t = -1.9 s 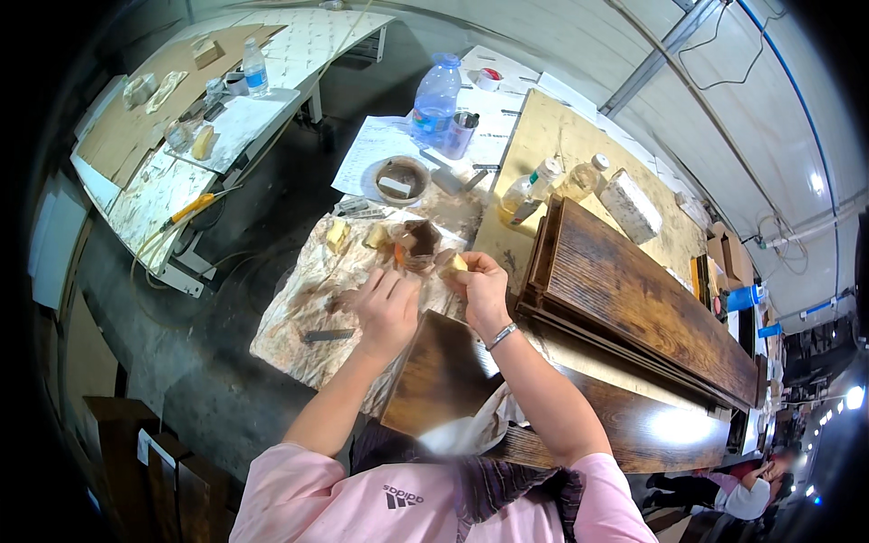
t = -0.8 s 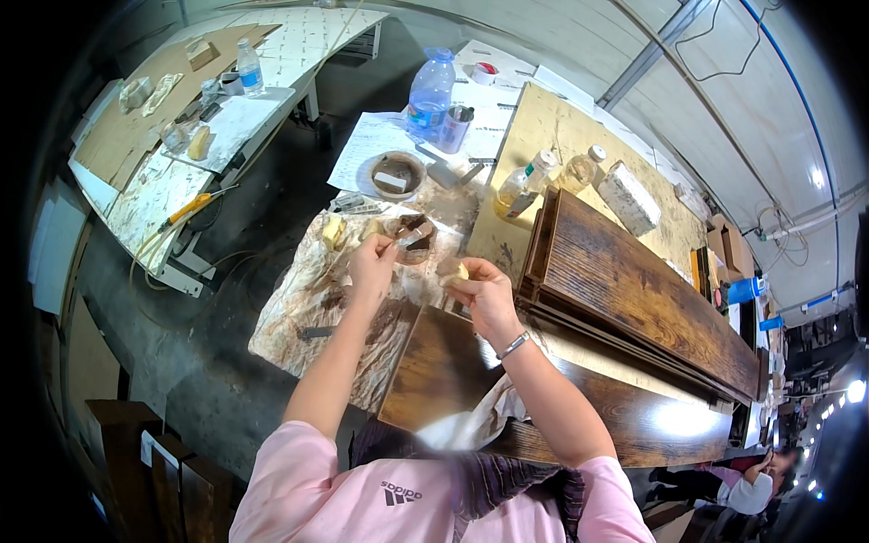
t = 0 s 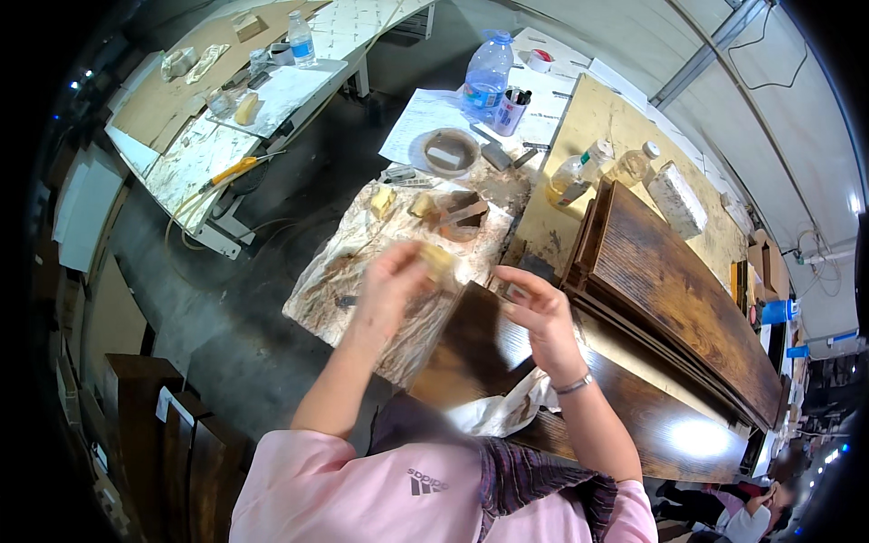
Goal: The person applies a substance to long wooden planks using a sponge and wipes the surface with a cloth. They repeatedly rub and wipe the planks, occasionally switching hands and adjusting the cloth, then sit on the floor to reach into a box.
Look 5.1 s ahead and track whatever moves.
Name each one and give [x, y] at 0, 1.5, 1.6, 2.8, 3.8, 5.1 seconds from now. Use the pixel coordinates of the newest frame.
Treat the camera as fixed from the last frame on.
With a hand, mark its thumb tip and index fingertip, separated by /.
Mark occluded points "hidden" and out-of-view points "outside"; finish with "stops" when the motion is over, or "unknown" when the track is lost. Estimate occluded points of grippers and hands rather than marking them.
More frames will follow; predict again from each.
yellow stained sponge: [436, 261] [369, 255] [369, 256] [587, 356] [557, 326] [401, 265]
white wiping cloth: [502, 409] [513, 410] [514, 411] [552, 398] [384, 382] [374, 380]
left hand: [423, 261]/[427, 247] [368, 262]/[363, 255] [368, 262]/[363, 255] [526, 426]/[541, 408] [369, 391]/[359, 378] [361, 393]/[350, 381]
right hand: [506, 315]/[501, 278] [520, 388]/[531, 369] [520, 389]/[531, 370] [597, 365]/[593, 337] [560, 325]/[564, 307] [408, 268]/[404, 263]

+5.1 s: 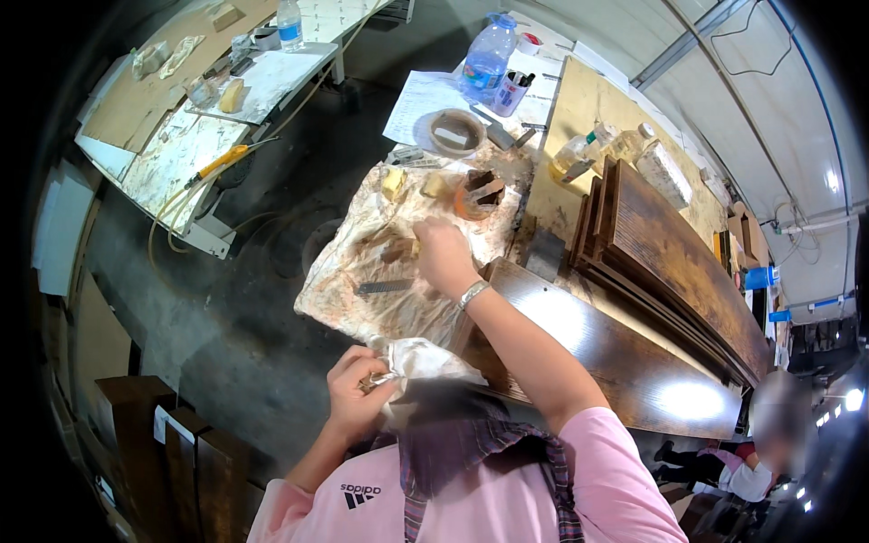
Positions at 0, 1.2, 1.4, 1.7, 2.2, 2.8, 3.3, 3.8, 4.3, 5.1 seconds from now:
yellow stained sponge: [417, 247] [520, 261] [599, 297] [576, 292] [648, 348] [652, 346] [651, 346] [651, 345] [651, 345] [676, 353]
white wiping cloth: [414, 367] [458, 355] [456, 351] [485, 347] [561, 324] [554, 316] [431, 306] [423, 288] [514, 254] [519, 293]
left hand: [396, 383]/[383, 372] [437, 367]/[430, 353] [435, 363]/[429, 350] [463, 361]/[458, 348] [550, 346]/[559, 332] [595, 332]/[613, 325] [472, 245]/[486, 244] [465, 243]/[479, 237] [508, 264]/[528, 260] [547, 297]/[566, 287]
right hand: [425, 250]/[420, 246] [519, 263]/[532, 262] [589, 295]/[598, 296] [575, 294]/[586, 294] [658, 340]/[658, 341] [655, 343]/[657, 343] [657, 342]/[656, 341] [658, 341]/[657, 342] [657, 341]/[658, 340] [672, 351]/[680, 352]

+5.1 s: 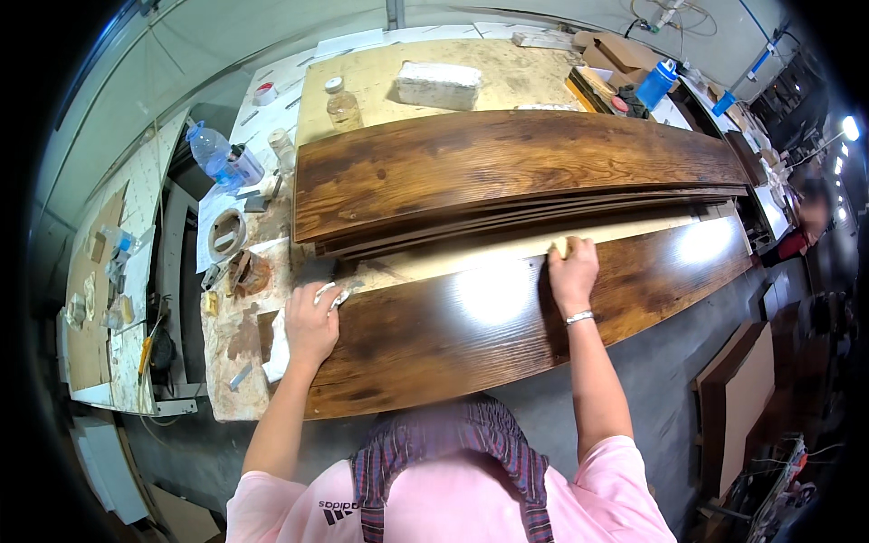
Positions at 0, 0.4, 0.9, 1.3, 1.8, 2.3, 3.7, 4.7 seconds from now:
yellow stained sponge: [561, 247] [585, 239] [612, 232] [572, 237] [680, 222] [665, 221] [709, 216] [731, 229]
white wiping cloth: [292, 329] [295, 324] [297, 322] [312, 311] [511, 271] [550, 265] [668, 248] [698, 220]
left hand: [331, 310]/[338, 291] [325, 311]/[330, 291] [321, 307]/[327, 289] [337, 299]/[343, 281] [533, 261]/[544, 246] [563, 251]/[568, 239] [667, 242]/[674, 230] [713, 219]/[712, 216]
right hand: [553, 247]/[566, 241] [572, 239]/[584, 236] [601, 233]/[611, 228] [572, 243]/[577, 233] [675, 226]/[679, 220] [665, 226]/[667, 219] [711, 218]/[712, 214] [731, 227]/[731, 228]

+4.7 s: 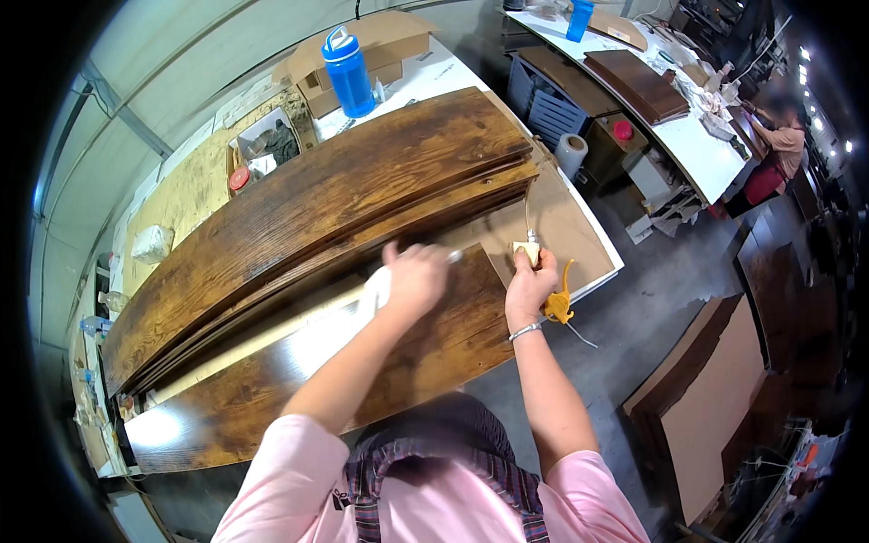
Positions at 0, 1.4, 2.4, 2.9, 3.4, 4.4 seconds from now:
yellow stained sponge: [525, 252] [544, 239] [554, 240] [554, 242] [556, 241] [528, 251]
white wiping cloth: [380, 288] [223, 397] [172, 447] [172, 407] [189, 392] [472, 255]
left hand: [441, 262]/[444, 254] [251, 377]/[246, 367] [168, 420]/[166, 417] [175, 406]/[169, 397] [208, 389]/[189, 387] [458, 268]/[458, 254]
right hand: [520, 250]/[529, 249] [539, 232]/[539, 239] [549, 233]/[548, 240] [549, 233]/[549, 238] [550, 234]/[550, 242] [517, 250]/[529, 249]

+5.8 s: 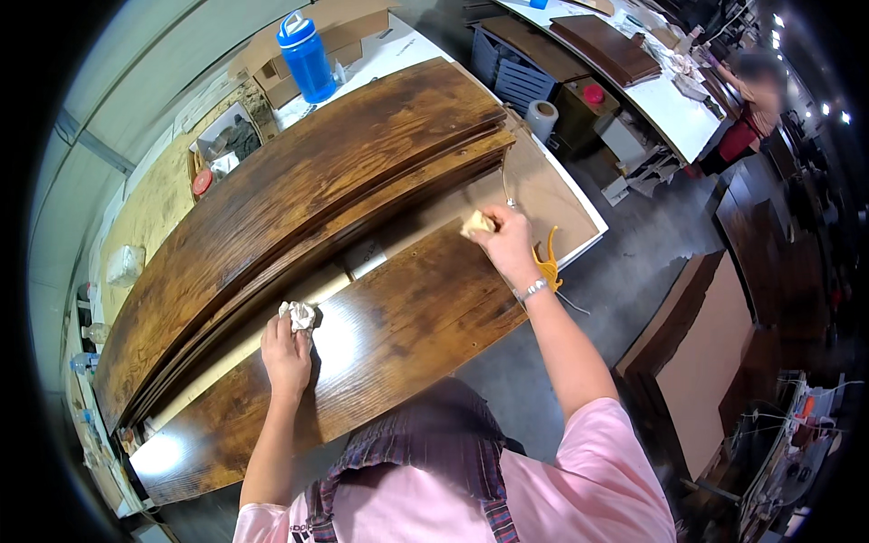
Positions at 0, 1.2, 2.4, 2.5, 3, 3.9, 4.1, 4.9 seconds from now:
yellow stained sponge: [477, 225] [575, 372] [550, 343] [549, 330] [497, 351] [465, 370] [455, 374] [399, 413]
white wiping cloth: [299, 316] [454, 220] [465, 229] [436, 217] [370, 277] [337, 312] [291, 341] [294, 339]
left hand: [299, 336]/[288, 314] [442, 242]/[455, 218] [440, 243]/[469, 238] [414, 236]/[446, 225] [357, 299]/[383, 279] [323, 330]/[347, 315] [283, 356]/[297, 344] [288, 353]/[300, 341]
right hand: [476, 235]/[481, 217] [569, 378]/[579, 365] [543, 348]/[557, 334] [543, 334]/[559, 321] [491, 352]/[505, 339] [455, 372]/[471, 363] [449, 373]/[464, 365] [391, 415]/[405, 411]

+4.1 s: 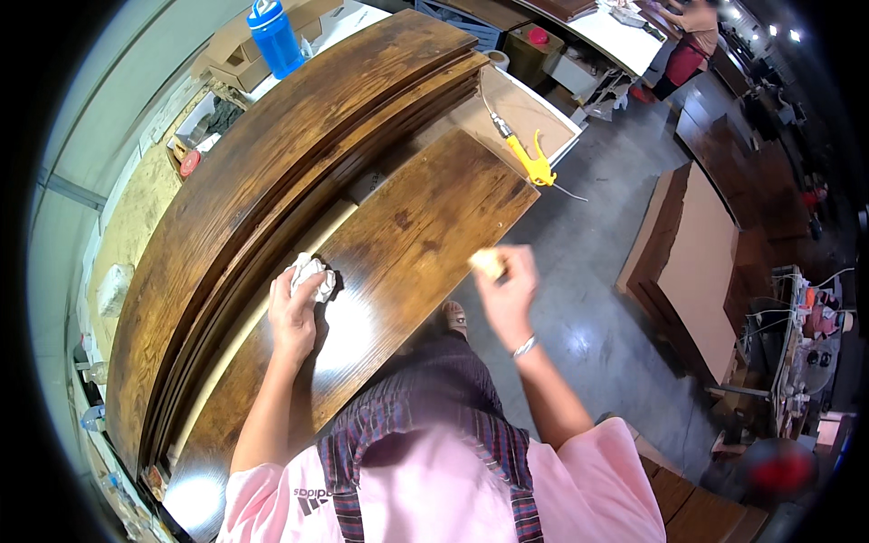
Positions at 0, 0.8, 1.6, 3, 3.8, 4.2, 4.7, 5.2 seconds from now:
yellow stained sponge: [487, 263] [442, 316] [537, 426] [442, 307] [401, 336] [311, 449] [278, 484] [261, 494]
white wiping cloth: [312, 277] [316, 272] [439, 227] [255, 355] [250, 389] [203, 447] [206, 455] [211, 457]
left hand: [305, 298]/[321, 277] [311, 292]/[323, 271] [462, 273]/[486, 252] [242, 356]/[233, 341] [244, 393]/[238, 377] [194, 449]/[186, 436] [196, 454]/[190, 443] [202, 456]/[197, 445]
right hand: [481, 264]/[494, 251] [433, 322]/[448, 311] [527, 425]/[541, 422] [436, 311]/[447, 298] [392, 337]/[405, 329] [309, 450]/[314, 445] [277, 482]/[278, 479] [262, 493]/[260, 490]

